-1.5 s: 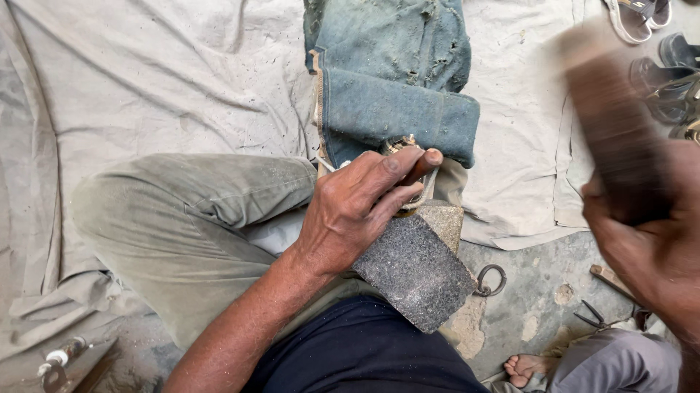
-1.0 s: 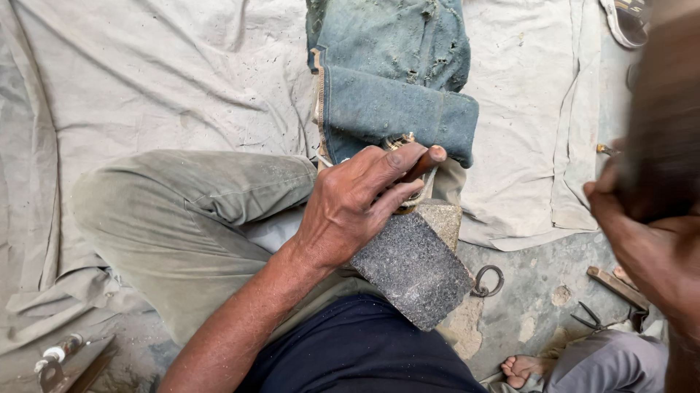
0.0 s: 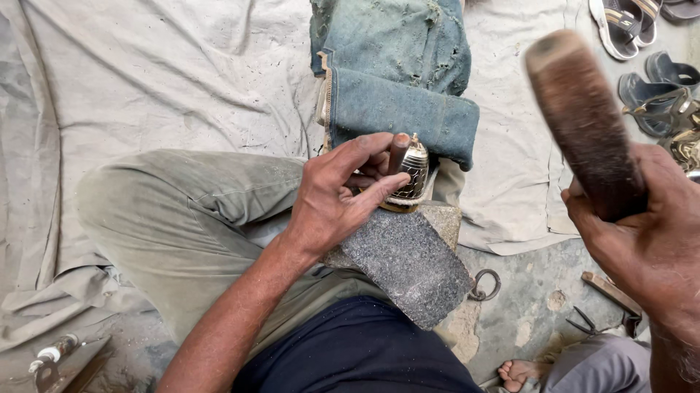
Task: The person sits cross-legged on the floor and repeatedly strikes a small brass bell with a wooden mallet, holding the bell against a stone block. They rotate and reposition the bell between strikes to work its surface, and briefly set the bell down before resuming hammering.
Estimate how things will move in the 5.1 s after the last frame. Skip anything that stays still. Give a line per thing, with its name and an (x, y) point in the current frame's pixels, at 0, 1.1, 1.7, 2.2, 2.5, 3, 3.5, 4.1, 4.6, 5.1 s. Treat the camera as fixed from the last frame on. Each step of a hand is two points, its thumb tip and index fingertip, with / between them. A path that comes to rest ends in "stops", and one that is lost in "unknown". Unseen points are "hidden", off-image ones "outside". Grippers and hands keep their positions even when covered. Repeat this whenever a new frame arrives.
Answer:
dark wooden mallet stick: (587, 129) (654, 120) (641, 147) (617, 119) (534, 104) (519, 110) (510, 94) (563, 54) (555, 57) (528, 66)
small brown chisel: (397, 156) (427, 166) (398, 147) (395, 125) (412, 131) (409, 129) (408, 130) (410, 129) (414, 133) (421, 135)
left hand: (404, 184)/(399, 137) (416, 189)/(427, 144) (404, 174)/(403, 126) (409, 155)/(395, 120) (417, 159)/(406, 113) (417, 156)/(404, 115) (416, 154)/(404, 114) (417, 158)/(408, 113) (417, 164)/(412, 116) (421, 168)/(423, 118)
right hand: (574, 203)/(593, 180) (586, 188)/(598, 183) (559, 196)/(580, 177) (542, 209)/(562, 164) (590, 153)/(589, 95) (582, 149)/(568, 105) (563, 137)/(570, 82) (554, 124)/(584, 94) (536, 123)/(564, 99) (548, 141)/(574, 113)

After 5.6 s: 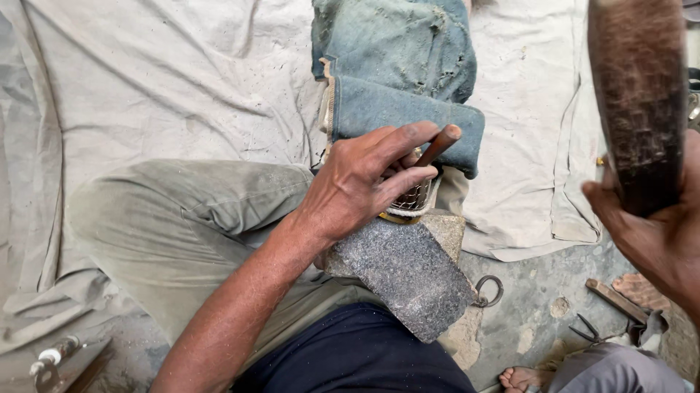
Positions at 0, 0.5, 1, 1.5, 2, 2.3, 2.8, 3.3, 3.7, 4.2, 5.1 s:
dark wooden mallet stick: (640, 104) (565, 155) (565, 154) (572, 154) (676, 163) (522, 172) (542, 137) (484, 131) (488, 139) (591, 160) (488, 137)
small brown chisel: (435, 147) (442, 150) (444, 152) (443, 151) (439, 147) (422, 129) (430, 140) (427, 141) (430, 141) (414, 127) (421, 136)
left hand: (429, 182)/(436, 129) (430, 179)/(442, 130) (432, 182)/(446, 133) (431, 181)/(446, 130) (427, 174)/(440, 126) (421, 166)/(425, 114) (421, 172)/(440, 123) (420, 170)/(433, 124) (426, 169)/(438, 121) (414, 158)/(419, 116) (415, 164)/(430, 120)
right hand: (591, 187)/(612, 161) (599, 197)/(613, 181) (590, 206)/(611, 185) (588, 209)/(615, 188) (588, 203)/(599, 193) (504, 224)/(520, 214) (511, 208)/(522, 192) (531, 189)/(531, 164) (528, 186)/(530, 167) (540, 163)/(575, 134) (536, 182)/(536, 153)

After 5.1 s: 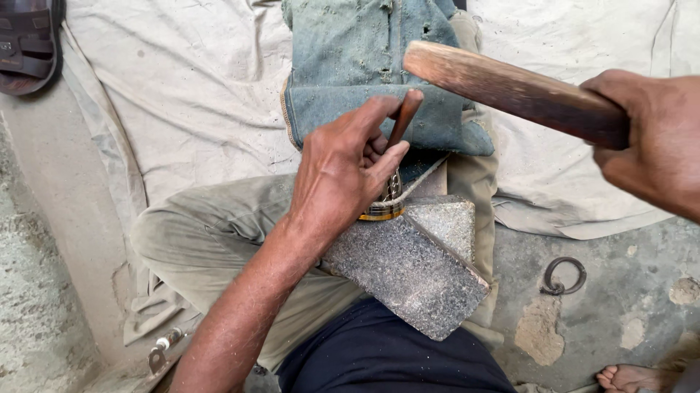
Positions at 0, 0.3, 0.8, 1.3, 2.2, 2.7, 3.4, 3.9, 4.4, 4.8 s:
dark wooden mallet stick: (516, 95) (608, 89) (513, 82) (566, 67) (628, 76) (572, 76) (515, 119) (556, 83) (612, 61) (517, 115)
small brown chisel: (402, 120) (398, 144) (404, 138) (414, 139) (414, 139) (412, 138) (416, 138) (417, 136) (413, 130) (409, 134)
left hand: (406, 151)/(405, 102) (404, 176)/(399, 130) (406, 171)/(400, 120) (410, 174)/(408, 123) (409, 170)/(407, 118) (412, 169)/(405, 115) (413, 169)/(412, 117) (412, 167)/(412, 117) (411, 159)/(407, 106) (410, 166)/(412, 120)
right hand: (592, 138)/(584, 101) (553, 144)/(571, 129) (556, 147)/(561, 123) (554, 153)/(553, 130) (561, 156)/(576, 130) (555, 160)/(563, 135) (563, 164)/(564, 143) (561, 147)/(565, 132) (572, 161)/(577, 136) (574, 155)/(575, 126)

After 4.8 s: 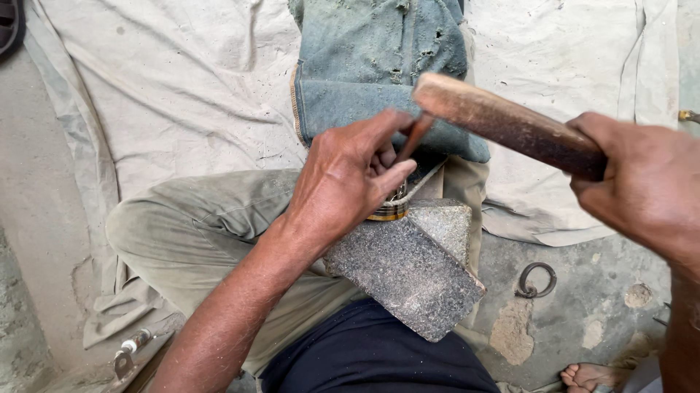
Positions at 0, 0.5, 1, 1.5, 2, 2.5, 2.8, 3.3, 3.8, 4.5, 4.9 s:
dark wooden mallet stick: (511, 127) (566, 82) (554, 72) (610, 68) (513, 80) (607, 58) (547, 71) (575, 78) (631, 85) (651, 148) (543, 100)
small brown chisel: (415, 138) (398, 124) (406, 124) (407, 125) (408, 124) (408, 124) (410, 124) (418, 127) (426, 133) stops
left hand: (412, 169)/(419, 123) (404, 157)/(394, 122) (409, 157)/(405, 110) (409, 159)/(406, 116) (409, 156)/(405, 109) (410, 157)/(411, 108) (411, 156)/(405, 108) (416, 162)/(419, 106) (417, 166)/(425, 112) (422, 167)/(420, 129) (421, 162)/(423, 119)
right hand: (561, 168)/(564, 141) (544, 167)/(557, 143) (573, 149)/(570, 126) (567, 127)/(572, 104) (563, 138)/(565, 126) (567, 129)/(579, 101) (570, 143)/(579, 118) (568, 156)/(575, 131) (572, 172)/(584, 160) (574, 164)/(596, 141) (574, 177)/(576, 153)

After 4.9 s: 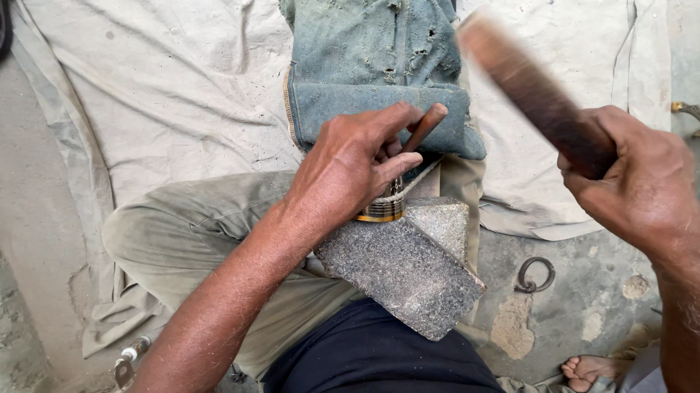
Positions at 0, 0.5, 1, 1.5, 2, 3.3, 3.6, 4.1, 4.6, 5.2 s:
dark wooden mallet stick: (538, 96) (537, 101) (543, 101) (557, 93) (572, 145) hidden hidden hidden hidden hidden
small brown chisel: (423, 129) (424, 126) (426, 124) (428, 123) (387, 126) (354, 168) (355, 173) (355, 196) (337, 242) (355, 193)
engraved brass bell: (382, 191) (382, 191) (382, 191) (382, 191) (382, 191) (374, 176) (373, 177) (374, 174) (367, 180) (373, 185)
left hand: (418, 162)/(419, 119) (419, 158)/(426, 110) (422, 158)/(424, 117) (422, 155)/(425, 113) (390, 164)/(386, 120) (400, 209)/(353, 141) (398, 209)/(354, 140) (389, 211)/(362, 178) (367, 219)/(360, 202) (346, 210)/(340, 181)
right hand: (571, 172)/(573, 149) (562, 167)/(563, 150) (561, 164)/(568, 145) (564, 168)/(571, 152) (514, 204)/(533, 172) (426, 155)/(430, 84) (429, 155)/(425, 79) (414, 214)/(410, 177) (409, 205)/(409, 183) (456, 239)/(460, 189)

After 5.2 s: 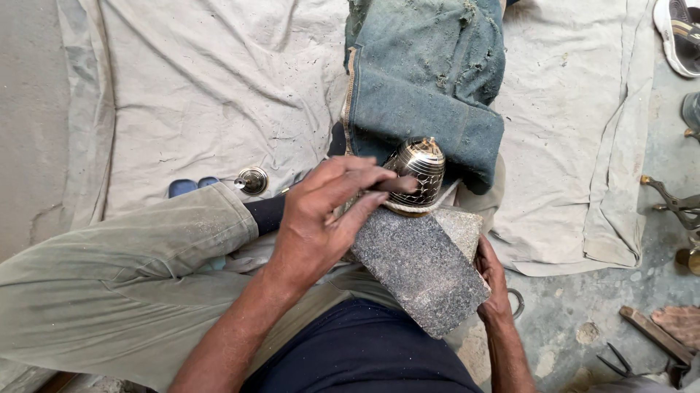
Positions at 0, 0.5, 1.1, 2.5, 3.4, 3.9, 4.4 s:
dark wooden mallet stick: hidden (627, 231) (651, 232) (559, 149) (521, 168) (581, 153) (527, 182)
small brown chisel: (394, 184) (428, 164) (423, 163) (423, 176) (430, 177) (436, 176) (430, 179)
left hand: (379, 200)/(384, 170) (436, 199)/(433, 148) (433, 187)/(424, 146) (429, 190)/(425, 159) (430, 191)/(431, 160) (433, 189)/(437, 163) (431, 193)/(438, 155)
right hand: (458, 254)/(467, 209) (541, 283)/(589, 235) (567, 241)/(597, 217) (597, 206)/(607, 161) (597, 210)/(604, 171) (598, 213)/(616, 177) (596, 211)/(601, 179)

